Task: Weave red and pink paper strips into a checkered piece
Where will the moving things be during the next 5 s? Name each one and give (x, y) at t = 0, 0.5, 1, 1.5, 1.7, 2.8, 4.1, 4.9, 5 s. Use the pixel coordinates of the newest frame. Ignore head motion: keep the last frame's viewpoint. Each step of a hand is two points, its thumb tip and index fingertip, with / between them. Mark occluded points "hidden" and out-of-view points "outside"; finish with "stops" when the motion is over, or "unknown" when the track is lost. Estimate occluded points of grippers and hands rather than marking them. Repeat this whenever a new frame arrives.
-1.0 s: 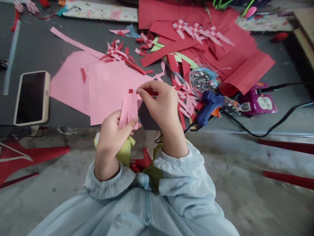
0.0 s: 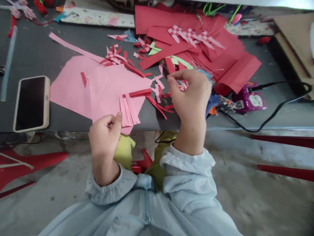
folded red paper strip: (158, 107) (156, 104) (157, 95) (132, 108) (129, 111) (128, 126) (186, 89) (134, 127) (133, 126)
left hand: (121, 114)/(119, 131) (119, 111)/(120, 130) (125, 111)/(126, 125) (127, 110)/(121, 105) (127, 114)/(122, 109) (125, 127)/(124, 124) (125, 122)/(127, 123) (123, 119)/(127, 119) (123, 120)/(127, 119)
right hand: (170, 80)/(164, 82) (159, 109)/(162, 108) (163, 99)/(158, 101) (146, 106)/(141, 110) (143, 108)/(138, 113) (128, 127)/(127, 125) (194, 85)/(193, 91) (137, 126)/(137, 129) (136, 125)/(137, 128)

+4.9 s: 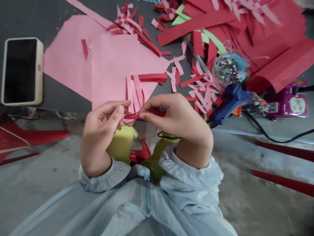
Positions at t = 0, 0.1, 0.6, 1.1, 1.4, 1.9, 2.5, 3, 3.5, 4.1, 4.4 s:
folded red paper strip: (138, 116) (137, 115) (136, 116) (136, 112) (136, 107) (135, 104) (135, 105) (135, 103) (135, 103) (134, 91) (134, 92)
left hand: (126, 106)/(131, 105) (126, 106)/(131, 106) (125, 106)/(131, 108) (126, 106)/(132, 109) (128, 107)/(133, 106) (123, 107)/(123, 97) (129, 107)/(134, 100) (116, 112)/(130, 104) (127, 109)/(132, 108) (127, 109)/(132, 110) (124, 111)/(132, 109)
right hand: (142, 115)/(141, 119) (140, 114)/(141, 118) (139, 114)/(139, 118) (138, 111)/(138, 113) (139, 105)/(140, 105) (139, 101)/(142, 101) (139, 103)/(140, 103) (140, 99)/(140, 100) (140, 99)/(141, 101) (136, 86)/(138, 87) (136, 88)/(139, 88)

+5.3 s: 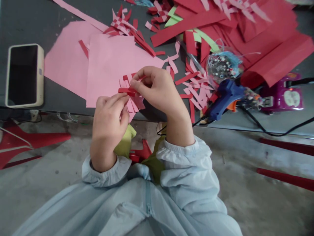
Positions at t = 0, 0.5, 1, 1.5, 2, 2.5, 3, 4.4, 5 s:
folded red paper strip: (130, 90) (133, 90) (135, 92) (138, 88) (137, 90) (139, 92) (135, 89) (138, 88) (137, 84)
left hand: (125, 107)/(131, 97) (122, 108)/(130, 98) (119, 109)/(130, 99) (121, 108)/(132, 102) (116, 108)/(129, 104) (120, 110)/(133, 104) (115, 110)/(130, 107) (118, 112)/(134, 110) (123, 110)/(134, 100)
right hand: (128, 82)/(135, 86) (146, 90)/(135, 76) (137, 93)/(135, 89) (136, 89)/(133, 89) (141, 94)/(134, 88) (142, 94)/(134, 90) (141, 90)/(131, 81) (148, 89)/(133, 80) (139, 89)/(132, 77)

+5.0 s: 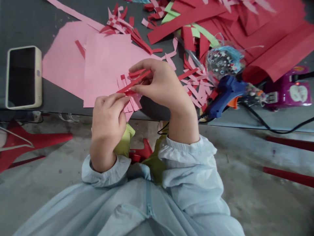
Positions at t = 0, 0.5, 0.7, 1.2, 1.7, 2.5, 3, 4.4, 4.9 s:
right hand: (136, 88)/(128, 76) (131, 82)/(126, 64) (140, 75)/(141, 59) (140, 99)/(127, 98) (145, 99)/(135, 98) (142, 99)/(139, 104) (147, 86)/(142, 89) (136, 101)/(133, 102) (140, 96)/(130, 93)

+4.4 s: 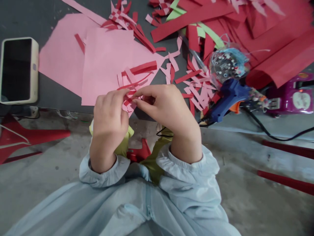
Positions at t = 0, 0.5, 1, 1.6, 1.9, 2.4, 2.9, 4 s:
left hand: (121, 110)/(131, 94) (121, 109)/(132, 94) (121, 110)/(131, 95) (120, 110)/(131, 95) (121, 109)/(128, 91) (120, 108)/(133, 98) (124, 108)/(135, 104) (118, 111)/(123, 82)
right hand: (136, 101)/(133, 102) (140, 96)/(130, 92) (139, 99)/(131, 96) (140, 100)/(133, 103) (141, 99)/(134, 100) (136, 97)/(137, 98) (139, 98)/(137, 98) (144, 101)/(140, 103)

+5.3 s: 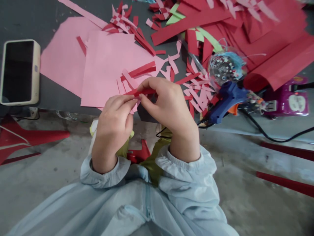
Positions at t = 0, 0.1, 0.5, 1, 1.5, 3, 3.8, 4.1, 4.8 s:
left hand: (128, 111)/(140, 102) (129, 111)/(140, 102) (126, 110)/(140, 103) (126, 110)/(140, 109) (130, 109)/(140, 101) (129, 111)/(138, 97) (129, 111)/(139, 98) (129, 111)/(138, 102) (129, 112)/(139, 101)
right hand: (143, 96)/(139, 96) (143, 96)/(138, 95) (144, 94)/(139, 94) (144, 95)/(139, 95) (143, 96)/(135, 93) (142, 93)/(141, 96) (141, 95)/(142, 100) (147, 91)/(144, 88) (149, 89)/(144, 82)

